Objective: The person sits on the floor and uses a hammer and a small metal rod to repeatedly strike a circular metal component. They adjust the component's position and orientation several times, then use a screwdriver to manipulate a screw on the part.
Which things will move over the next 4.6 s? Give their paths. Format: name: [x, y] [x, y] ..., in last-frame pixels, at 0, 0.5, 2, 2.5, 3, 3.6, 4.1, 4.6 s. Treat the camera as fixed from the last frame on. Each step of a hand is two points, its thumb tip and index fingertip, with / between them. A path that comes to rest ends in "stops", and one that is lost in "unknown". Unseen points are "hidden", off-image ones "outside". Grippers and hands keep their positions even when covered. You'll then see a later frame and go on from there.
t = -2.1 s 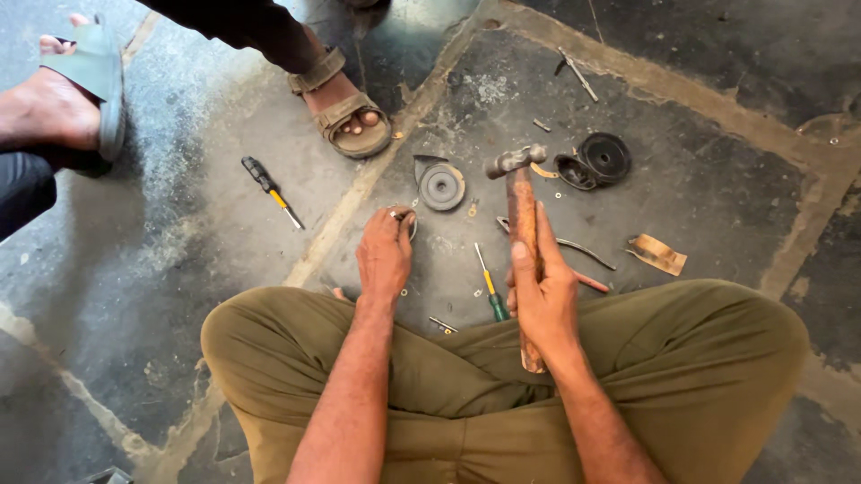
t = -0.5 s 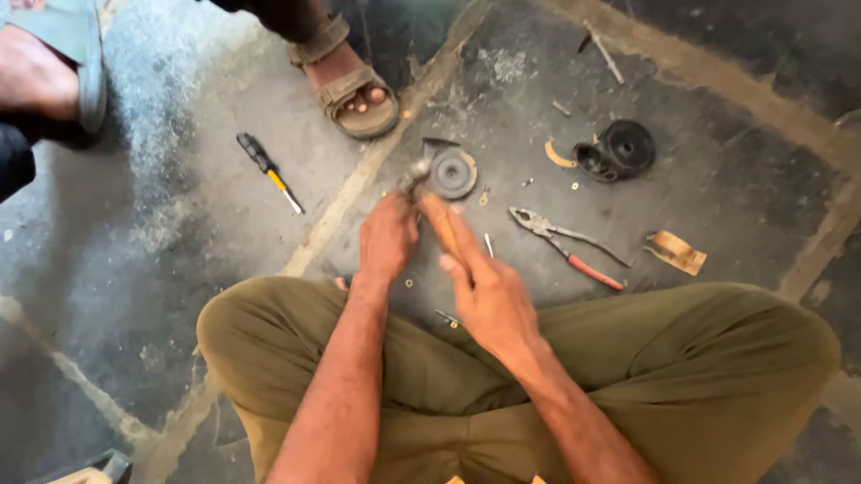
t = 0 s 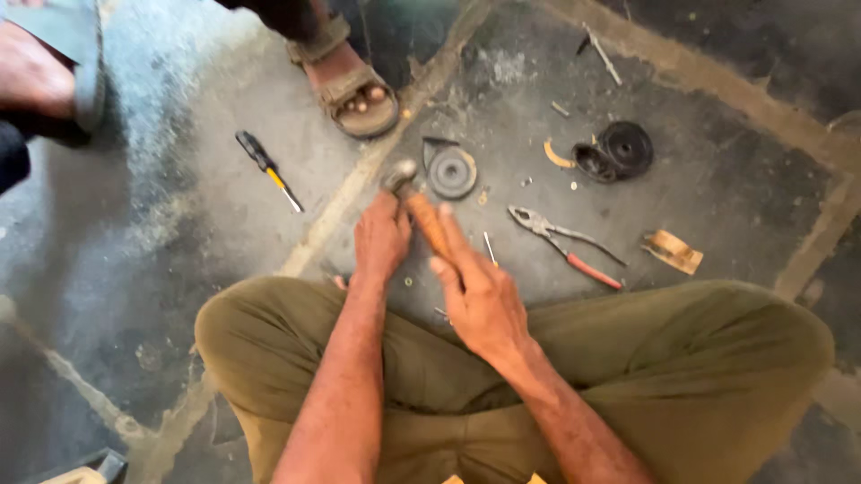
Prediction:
ball-peen hammer with wooden handle: [430, 226] [442, 200] [443, 198] [492, 198] [524, 180] [516, 178] [496, 185] [486, 196]
small metal rod (punch): hidden [393, 196] [379, 199] [366, 201] [381, 193] [394, 189] [391, 195] [391, 199]
round metal cup-shaped component: hidden [407, 218] [398, 216] [386, 214] [405, 215] stops
left hand: [402, 204]/[397, 204] [406, 203]/[406, 201] [396, 208]/[395, 208] [385, 199]/[383, 198] [400, 198]/[397, 193] [407, 198]/[399, 197] [406, 202]/[403, 203] [404, 210]/[404, 208]
right hand: [436, 261]/[450, 205] [444, 235]/[465, 174] [449, 245]/[471, 187] [492, 230]/[513, 178] [519, 210]/[542, 167] [515, 210]/[536, 167] [494, 223]/[520, 169] [486, 240]/[511, 188]

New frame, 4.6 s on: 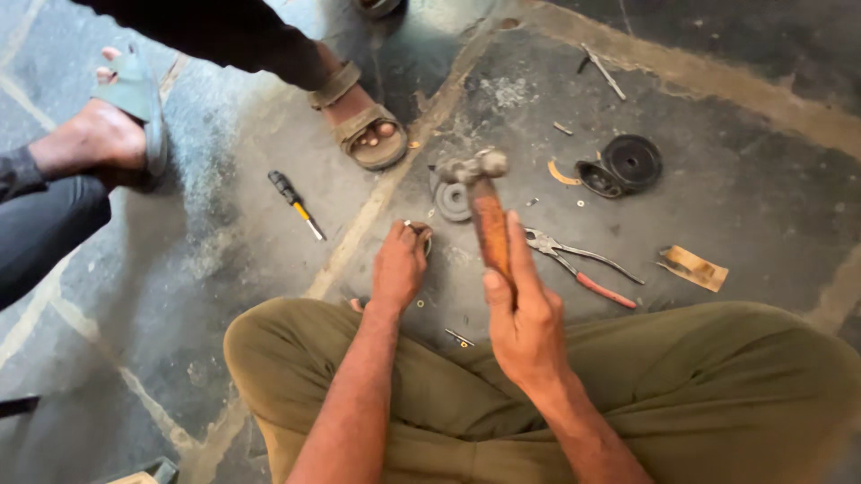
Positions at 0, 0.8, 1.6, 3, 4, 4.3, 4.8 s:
ball-peen hammer with wooden handle: [491, 231] [467, 234] [442, 268] [501, 234] [524, 222] stops
small metal rod (punch): [412, 226] [419, 231] hidden [396, 205] [436, 214] stops
round metal cup-shaped component: [425, 243] [403, 232] [404, 234] [420, 242] [446, 244] stops
left hand: [425, 236]/[425, 234] [426, 241]/[424, 235] [428, 240]/[426, 244] [414, 217]/[411, 218] [452, 228]/[446, 223] [457, 229]/[449, 225] [448, 232]/[442, 231]
right hand: [492, 277]/[516, 223] [467, 278]/[486, 226] [456, 307]/[460, 256] [499, 274]/[525, 222] [522, 258]/[547, 210] stops

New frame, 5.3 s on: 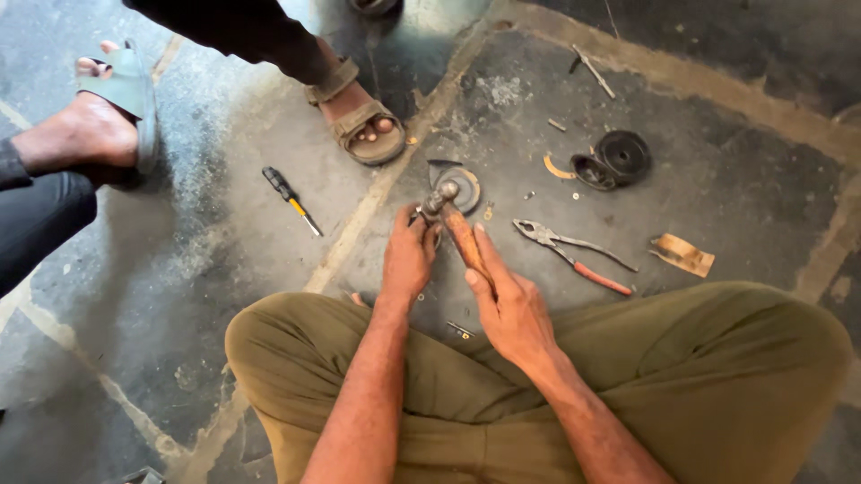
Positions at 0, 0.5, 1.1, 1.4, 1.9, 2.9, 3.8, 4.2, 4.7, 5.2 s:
ball-peen hammer with wooden handle: [463, 239] [453, 238] [477, 244] [480, 223] [510, 212] [491, 221] [509, 233] [499, 229] [497, 229] [476, 243]
right hand: [472, 275]/[483, 227] [465, 279]/[477, 226] [474, 276]/[502, 224] [483, 266]/[507, 213] [510, 245]/[535, 195] [494, 259]/[513, 209] [508, 271]/[534, 216] [500, 266]/[522, 213] [498, 265]/[521, 214] [477, 279]/[496, 228]

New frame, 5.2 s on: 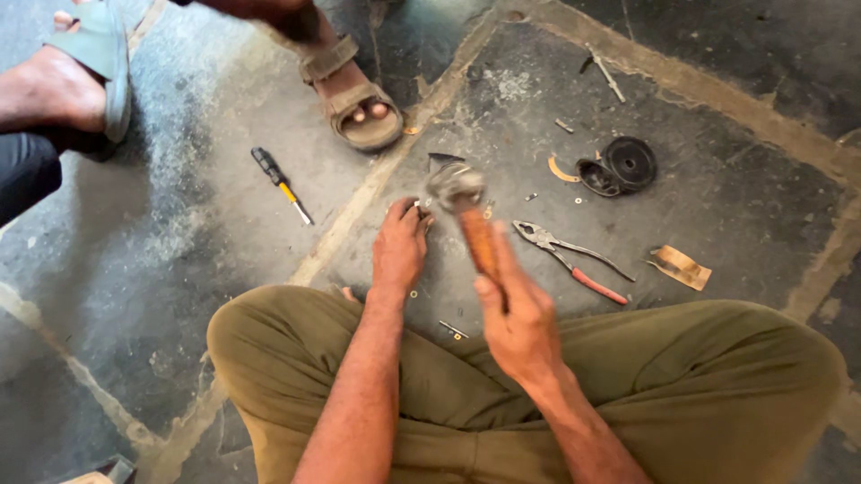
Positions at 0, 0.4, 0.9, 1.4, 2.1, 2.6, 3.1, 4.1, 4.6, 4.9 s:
ball-peen hammer with wooden handle: [479, 242] [470, 237] [497, 231] [502, 217] [503, 220] [481, 230] [469, 235] [424, 240] [448, 232] [414, 238]
small metal rod (punch): [417, 206] [410, 199] [402, 206] [388, 205] [395, 202] [398, 203] [406, 206] [402, 207] [392, 201] [393, 202]
round metal cup-shaped component: [421, 223] [415, 216] [409, 222] stops
left hand: [429, 219]/[423, 213] [423, 214]/[418, 207] [415, 221]/[410, 211] [408, 211]/[407, 207] [411, 209]/[406, 209] [414, 212]/[411, 209] [413, 216]/[411, 216] [414, 213]/[413, 211] [407, 216]/[406, 212] [410, 211]/[401, 212]
right hand: [478, 279]/[501, 228] [469, 277]/[487, 225] [489, 263]/[521, 216] [499, 259]/[526, 205] [502, 259]/[529, 210] [483, 269]/[507, 220] [466, 265]/[489, 216] [437, 277]/[447, 222] [454, 274]/[471, 225] [427, 275]/[434, 221]

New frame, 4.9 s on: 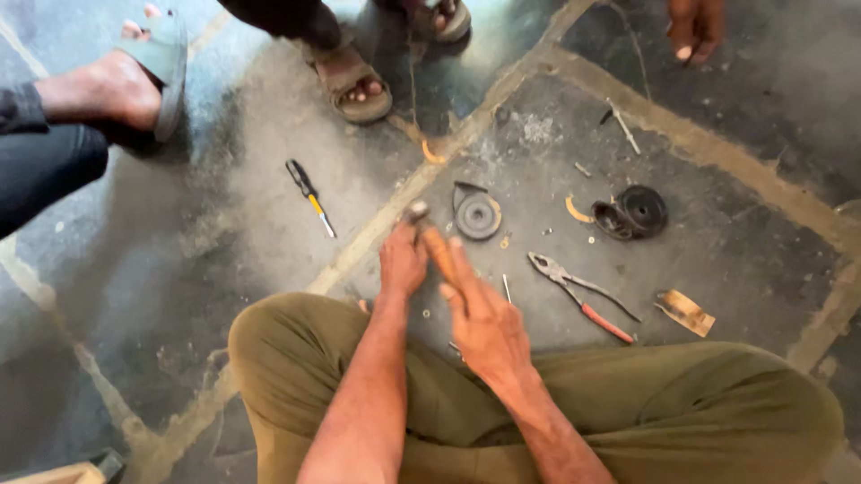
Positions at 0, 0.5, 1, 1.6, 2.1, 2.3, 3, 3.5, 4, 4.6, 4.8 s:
ball-peen hammer with wooden handle: [439, 253] [544, 234] [527, 236] [524, 236] [521, 238] [521, 237] [466, 262] [469, 259] [490, 238] [526, 228] [530, 239]
small metal rod (punch): [414, 224] [417, 223] [418, 225] [425, 225] [432, 227] [436, 229] [420, 220] [426, 230] [421, 228] [409, 230] [413, 229]
left hand: [427, 235]/[418, 235] [429, 230]/[428, 223] [430, 229]/[429, 226] [437, 234]/[433, 231] [442, 238]/[436, 234] [443, 240]/[437, 236] [436, 240]/[436, 235] [437, 240]/[434, 237] [430, 239]/[428, 239] [425, 235]/[424, 233] [425, 234]/[424, 233]
right hand: [446, 288]/[459, 239] [538, 261]/[567, 222] [526, 265]/[551, 226] [524, 265]/[548, 225] [520, 268]/[543, 228] [520, 269]/[544, 229] [467, 292]/[483, 244] [477, 289]/[492, 244] [488, 283]/[513, 239] [524, 264]/[550, 222] [525, 265]/[550, 228]

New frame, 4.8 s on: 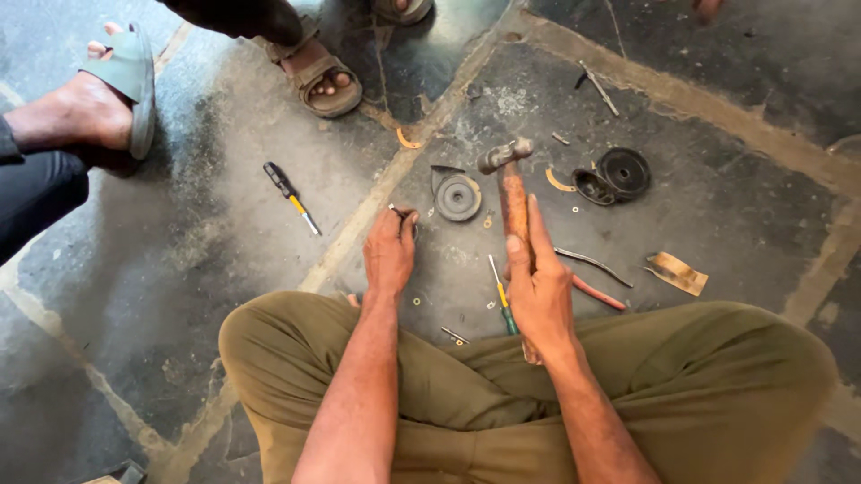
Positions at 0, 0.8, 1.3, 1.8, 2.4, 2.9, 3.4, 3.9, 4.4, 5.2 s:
ball-peen hammer with wooden handle: [514, 210] [455, 232] [428, 250] [485, 220] [523, 204] [451, 229] [434, 233] [431, 236] [501, 210] [527, 200]
small metal rod (punch): [397, 211] [414, 212] [405, 208] [397, 204] [402, 209] [404, 213] [395, 215] [386, 218] [370, 201] [377, 208]
left hand: [410, 215]/[409, 213] [420, 219]/[414, 218] [407, 222]/[403, 215] [413, 216]/[408, 216] [416, 215]/[411, 213] [417, 221]/[414, 220] [410, 220]/[407, 217] [403, 220]/[399, 222] [386, 209]/[381, 213] [396, 212]/[391, 215]
right hand: [510, 238]/[534, 197] [461, 268]/[472, 221] [440, 279]/[445, 233] [483, 254]/[504, 211] [517, 239]/[543, 196] [457, 261]/[469, 215] [445, 264]/[454, 217] [440, 265]/[448, 215] [500, 245]/[519, 202] [524, 235]/[546, 192]

